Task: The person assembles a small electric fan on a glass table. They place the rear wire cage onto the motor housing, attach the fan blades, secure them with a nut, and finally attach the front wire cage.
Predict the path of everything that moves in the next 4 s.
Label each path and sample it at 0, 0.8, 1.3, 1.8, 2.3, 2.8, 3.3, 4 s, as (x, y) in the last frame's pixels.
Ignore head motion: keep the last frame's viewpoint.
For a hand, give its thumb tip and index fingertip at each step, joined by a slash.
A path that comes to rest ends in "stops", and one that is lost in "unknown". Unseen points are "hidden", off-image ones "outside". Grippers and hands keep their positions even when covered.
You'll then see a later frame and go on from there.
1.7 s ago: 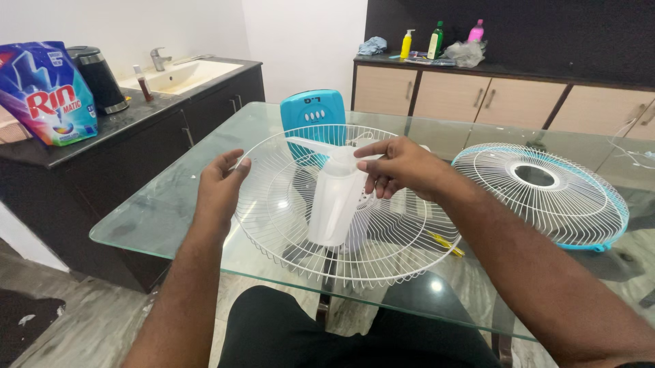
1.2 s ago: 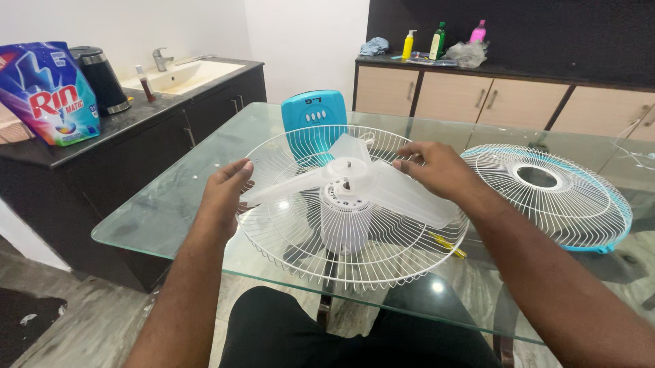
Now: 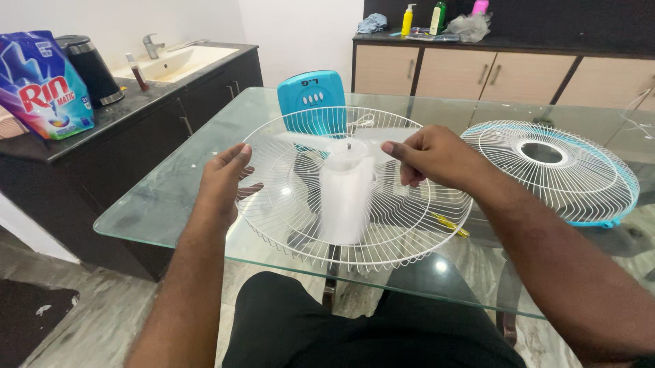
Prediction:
right hand: (387, 149)/(408, 176) (386, 161)/(385, 137) (386, 156)/(394, 160) (387, 153)/(383, 132) (393, 151)/(402, 150) (389, 145)/(396, 150) (389, 155)/(387, 132) (387, 139)/(399, 164)

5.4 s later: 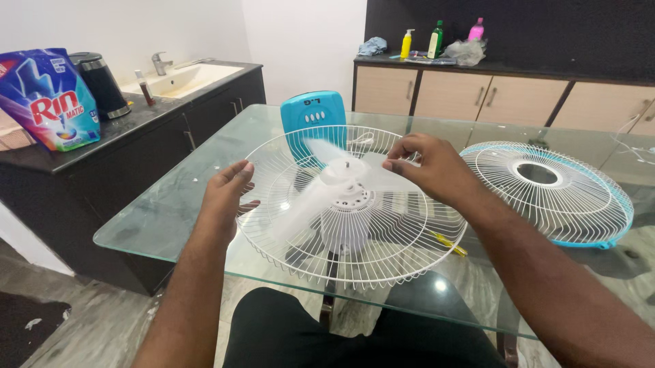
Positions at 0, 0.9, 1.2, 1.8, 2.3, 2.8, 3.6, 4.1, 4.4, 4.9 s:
black blade-locking nut: hidden hidden hidden hidden hidden (500, 240) (499, 232) (486, 213) (476, 154) (364, 151)
left hand: (249, 166)/(248, 165) (251, 169)/(251, 166) (252, 170)/(252, 167) (251, 169)/(251, 167) (250, 168)/(250, 166) (250, 165)/(239, 157) (329, 190)/(329, 162) (347, 201)/(352, 172) (327, 202)/(338, 167) (336, 180)/(335, 163)
right hand: (385, 168)/(391, 165) (388, 172)/(391, 183) (389, 173)/(390, 166) (389, 183)/(386, 156) (389, 163)/(399, 179) (469, 149)/(475, 151) (497, 242)/(505, 228) (484, 216)/(487, 201) (475, 162)/(477, 146) (373, 156)/(361, 138)

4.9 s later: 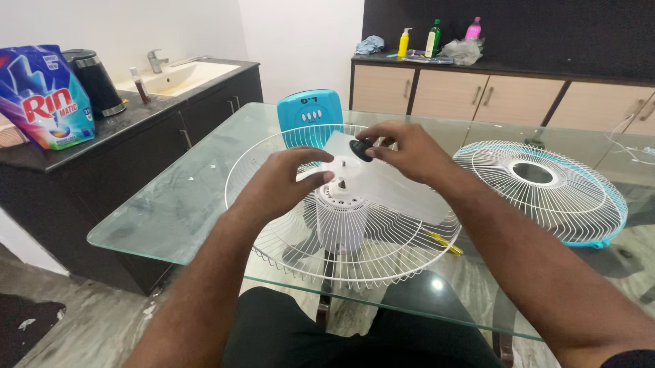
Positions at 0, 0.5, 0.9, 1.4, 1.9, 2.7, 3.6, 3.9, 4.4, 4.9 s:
black blade-locking nut: (361, 149) (344, 161) (345, 156) (344, 158) (345, 164) (346, 163) (345, 163) (348, 162) stops
left hand: (333, 178)/(332, 161) (328, 197)/(331, 184) (326, 200)/(328, 183) (327, 202)/(328, 183) (326, 201)/(329, 181) (322, 197)/(326, 182) (347, 248)/(341, 174) (237, 189)/(256, 152) (285, 191)/(290, 166) (339, 172)/(348, 143)
right hand: (370, 155)/(358, 136) (350, 163)/(334, 152) (348, 157)/(336, 146) (346, 155)/(338, 149) (351, 164)/(338, 155) (346, 167)/(337, 156) (345, 165)/(343, 155) (346, 162)/(339, 152) (353, 160)/(337, 149) (349, 162)/(347, 152)

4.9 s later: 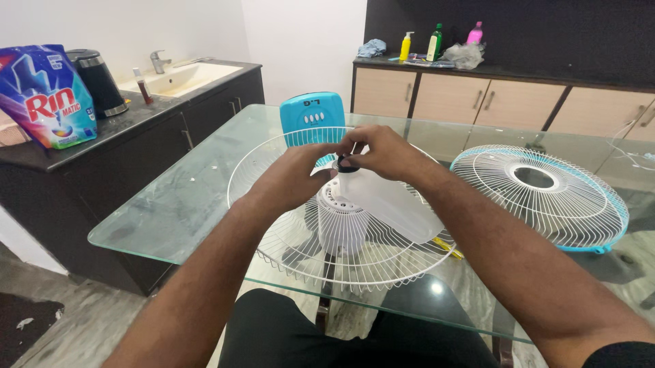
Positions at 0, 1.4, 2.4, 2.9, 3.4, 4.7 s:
left hand: (337, 175)/(346, 146) (338, 182)/(337, 158) (340, 169)/(342, 150) (339, 170)/(340, 152) (343, 175)/(344, 151) (342, 177)/(346, 159)

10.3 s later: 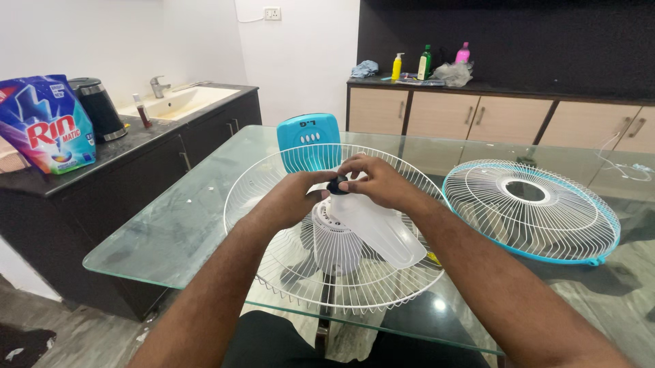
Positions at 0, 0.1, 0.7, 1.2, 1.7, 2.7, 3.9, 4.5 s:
left hand: (330, 195)/(337, 175) (328, 196)/(334, 177) (327, 194)/(333, 176) (319, 192)/(333, 178) (317, 191)/(335, 180) (309, 191)/(330, 181) (330, 193)/(341, 175) (338, 187)/(343, 176)
right hand: (340, 189)/(338, 177) (341, 187)/(336, 176) (336, 189)/(342, 180) (336, 192)/(342, 182) (336, 189)/(337, 181) (336, 189)/(337, 179) (364, 180)/(368, 173) (367, 182)/(370, 177)

